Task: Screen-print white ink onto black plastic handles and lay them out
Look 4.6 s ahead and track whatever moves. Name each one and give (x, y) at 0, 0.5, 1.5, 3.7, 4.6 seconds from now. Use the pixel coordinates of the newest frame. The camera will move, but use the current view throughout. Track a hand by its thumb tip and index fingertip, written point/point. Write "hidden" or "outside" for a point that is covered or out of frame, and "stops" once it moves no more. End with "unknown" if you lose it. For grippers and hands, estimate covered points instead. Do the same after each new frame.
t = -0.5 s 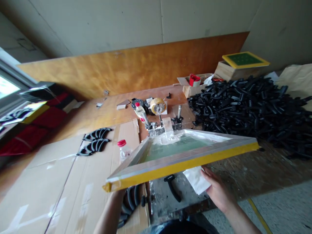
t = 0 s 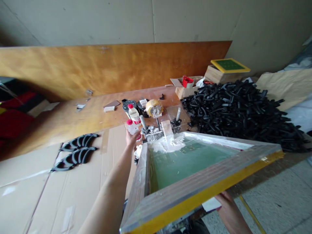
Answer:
yellow-edged screen printing frame: (188, 166) (188, 166) (188, 166) (192, 189) (189, 191)
white tissue: (212, 204) (196, 177) (171, 191) hidden hidden
small ink-covered squeegee: (167, 129) (167, 129) (167, 129) (167, 129) (177, 158)
right hand: (211, 189)/(207, 182) (199, 177)/(193, 174) (180, 196)/(169, 195) (195, 147)/(192, 145) (178, 164)/(178, 157)

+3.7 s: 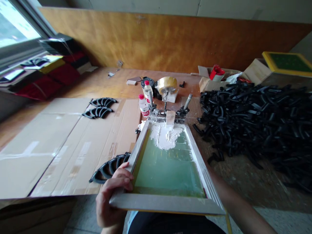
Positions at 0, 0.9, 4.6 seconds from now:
yellow-edged screen printing frame: (167, 166) (165, 167) (180, 139)
small ink-covered squeegee: (170, 120) (166, 137) (172, 113)
left hand: (105, 197)/(127, 185) (109, 194)/(126, 187) (127, 149)/(130, 146)
right hand: (190, 138)/(189, 137) (165, 143)/(168, 137) (155, 145)/(155, 151)

